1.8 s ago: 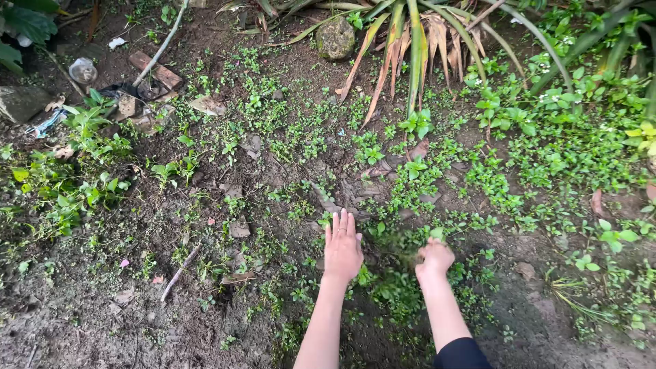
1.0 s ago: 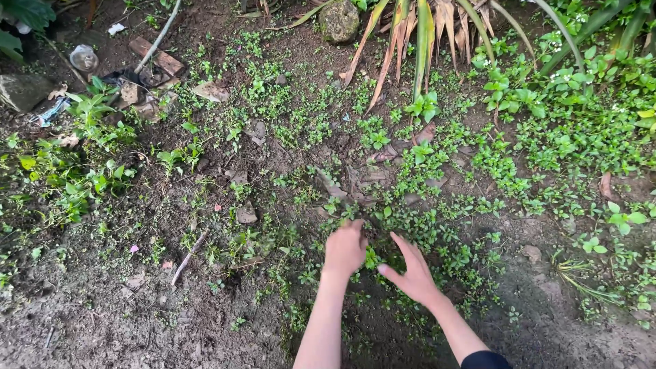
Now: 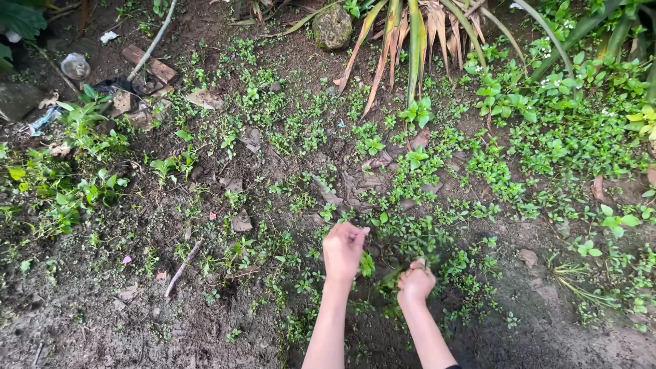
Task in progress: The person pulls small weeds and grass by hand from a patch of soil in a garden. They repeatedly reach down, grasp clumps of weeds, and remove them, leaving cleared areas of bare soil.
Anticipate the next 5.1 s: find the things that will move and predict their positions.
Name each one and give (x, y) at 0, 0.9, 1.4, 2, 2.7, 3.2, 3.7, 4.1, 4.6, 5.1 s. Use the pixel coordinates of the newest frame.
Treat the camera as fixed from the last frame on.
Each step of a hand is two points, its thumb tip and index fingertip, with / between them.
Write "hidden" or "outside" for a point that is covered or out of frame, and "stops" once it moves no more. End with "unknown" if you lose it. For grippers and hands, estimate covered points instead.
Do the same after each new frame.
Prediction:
bright green weed sprig: (366, 264) (366, 246) hidden hidden hidden hidden hidden hidden hidden hidden
tuft of small weeds: hidden hidden hidden (376, 222) (318, 222) hidden hidden hidden hidden hidden
tuft of small weeds: hidden hidden hidden hidden hidden hidden hidden (308, 274) (435, 218) hidden
left hand: (366, 231)/(361, 237) (328, 226)/(331, 220) (335, 220)/(338, 215) (341, 231)/(343, 225) (317, 245)/(319, 236) (298, 266)/(299, 254) (287, 274)/(284, 260) (272, 279)/(273, 266) (291, 269)/(291, 257) (309, 257)/(310, 252)
right hand: (426, 265)/(413, 266) (359, 240)/(356, 253) (363, 236)/(383, 210) (386, 195)/(381, 215) (319, 228)/(313, 207) (336, 209)/(332, 219) (343, 263)/(350, 242) (316, 273)/(311, 273) (453, 214)/(439, 233) (372, 256)/(383, 233)

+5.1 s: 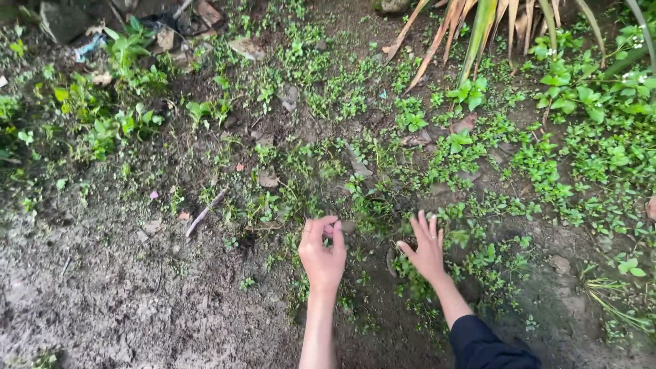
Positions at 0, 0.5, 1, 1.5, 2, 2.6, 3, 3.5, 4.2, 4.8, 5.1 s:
dense clump of small-leaved weeds: (415, 279) (415, 279) (415, 279) (405, 266) (432, 271) (367, 162) hidden hidden hidden hidden hidden
tuft of small weeds: hidden hidden hidden hidden hidden hidden (457, 217) (457, 218) (358, 157) hidden hidden
left hand: (335, 225)/(337, 220) (332, 228)/(333, 223) (319, 226)/(323, 215) (381, 253)/(386, 245) (358, 234)/(365, 223) (344, 211)/(347, 202) (381, 224)/(385, 214) (410, 225)/(415, 217) (358, 200)/(360, 192) (346, 217)/(350, 209) (344, 219)/(348, 211)
right hand: (395, 237)/(411, 216) (488, 224)/(471, 232) (382, 237)/(402, 203) (419, 250)/(410, 266) (472, 264)/(455, 268) (422, 155)/(436, 128) (445, 229)/(481, 210) (481, 199)/(467, 214) (344, 162)/(338, 148) (409, 212)/(404, 213) (412, 214)/(411, 213)

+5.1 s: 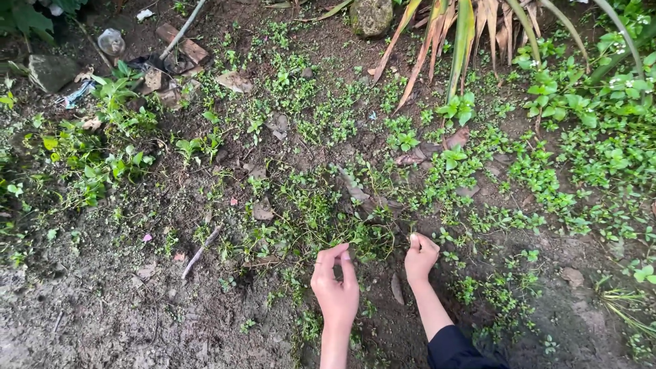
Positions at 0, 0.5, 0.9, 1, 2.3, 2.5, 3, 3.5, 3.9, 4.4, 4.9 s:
leafy weed clump with roots: hidden (455, 242) (456, 239) (455, 240) (371, 236) (331, 204) hidden hidden hidden hidden hidden
tuft of weeds and grass: hidden hidden hidden hidden hidden hidden (344, 260) (309, 224) hidden hidden hidden
left hand: (344, 254)/(348, 245) (340, 252)/(344, 244) (354, 256)/(358, 248) (355, 256)/(360, 248) (335, 259)/(340, 249) (309, 262)/(315, 249) (280, 276)/(284, 265) (268, 271)/(272, 261) (273, 262)/(277, 253) (293, 249)/(298, 242) (274, 253)/(277, 244)
right hand: (415, 234)/(413, 233) (381, 234)/(391, 206) (451, 255)/(446, 245) (451, 256)/(446, 248) (395, 234)/(396, 243) (342, 213)/(340, 186) (339, 273)/(345, 272) (324, 211)/(322, 220) (329, 230)/(322, 224) (336, 272)/(340, 272) (331, 239)/(326, 247)

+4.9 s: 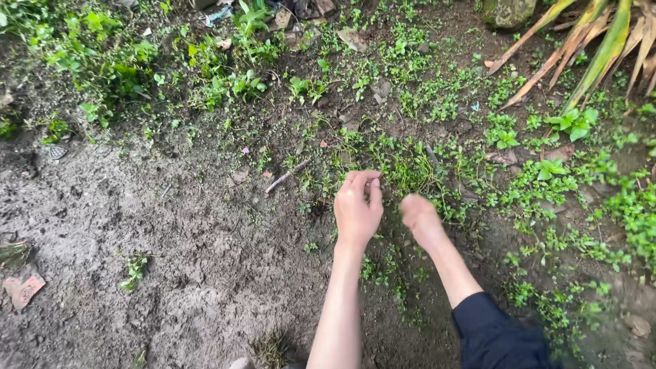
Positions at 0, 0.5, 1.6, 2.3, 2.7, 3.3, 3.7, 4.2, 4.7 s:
small leafy weed rosette: (501, 133) (501, 133) (501, 133) (501, 133) (501, 133) (512, 135) (515, 129) hidden hidden
left hand: (374, 183)/(378, 177) (360, 182)/(365, 176) (377, 91)/(382, 90) (455, 87)/(460, 83) (528, 98)/(533, 95) (533, 104)/(535, 101) (521, 114)/(522, 111) (563, 113)/(565, 110) (562, 139)/(566, 137)
right hand: (406, 200)/(400, 205) (355, 256)/(361, 261) (438, 102)/(424, 64) (479, 191)/(471, 173) (478, 161)/(472, 163) (494, 164)/(495, 148) (510, 156)/(510, 158) (525, 171)/(531, 159) (540, 167)/(535, 174)

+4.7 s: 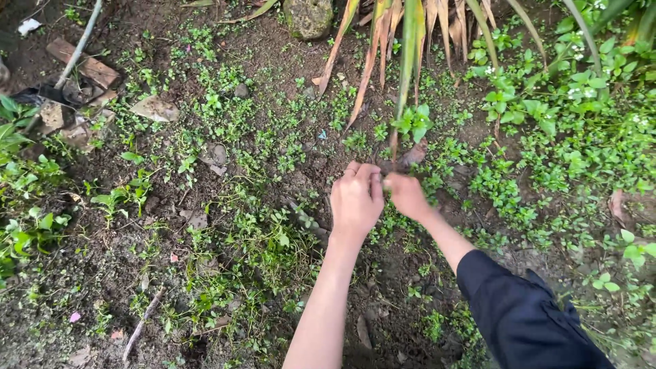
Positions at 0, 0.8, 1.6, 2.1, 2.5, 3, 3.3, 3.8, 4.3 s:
broad-leaved green weed: (413, 122) (413, 122) (431, 122) (383, 161) (340, 154) stops
clump of green weeds: hidden (397, 207) (397, 207) (397, 207) (404, 226) (388, 226) (291, 238) hidden hidden
left hand: (374, 179)/(378, 174) (371, 182)/(375, 178) (362, 168)/(367, 165) (375, 175)/(378, 170) (397, 187)/(400, 182) (371, 194)/(376, 190) (385, 187)/(391, 181) (365, 194)/(370, 188) (354, 200)/(359, 194)
right hand: (384, 186)/(384, 193) (412, 193)/(412, 195) (415, 138)/(414, 125) (383, 171)/(384, 173) (404, 232)/(409, 235) (396, 226)/(388, 223) (381, 216)/(382, 212) (410, 199)/(408, 198) (380, 238)/(380, 228)

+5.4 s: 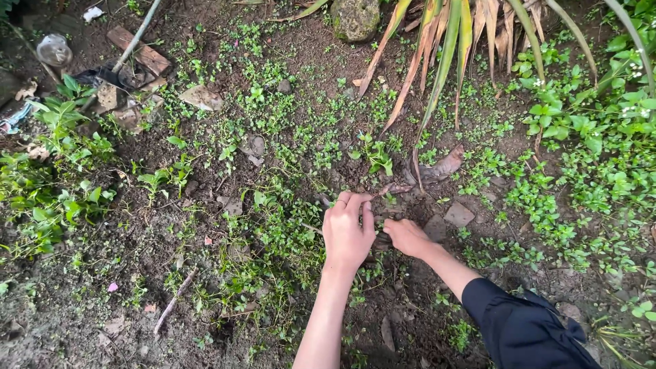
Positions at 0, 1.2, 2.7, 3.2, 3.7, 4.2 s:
bunch of stringy weeds: hidden hidden hidden (323, 219) (369, 172) outside
left hand: (367, 208)/(371, 203) (366, 210)/(371, 205) (317, 205)/(321, 199) (286, 209)/(290, 202) (263, 125)/(269, 116) (144, 127)/(158, 119)
right hand: (386, 235)/(386, 237) (378, 226)/(386, 220) (343, 233)/(351, 202) (329, 244)/(318, 235) (406, 188)/(406, 172) (242, 216)/(253, 164)

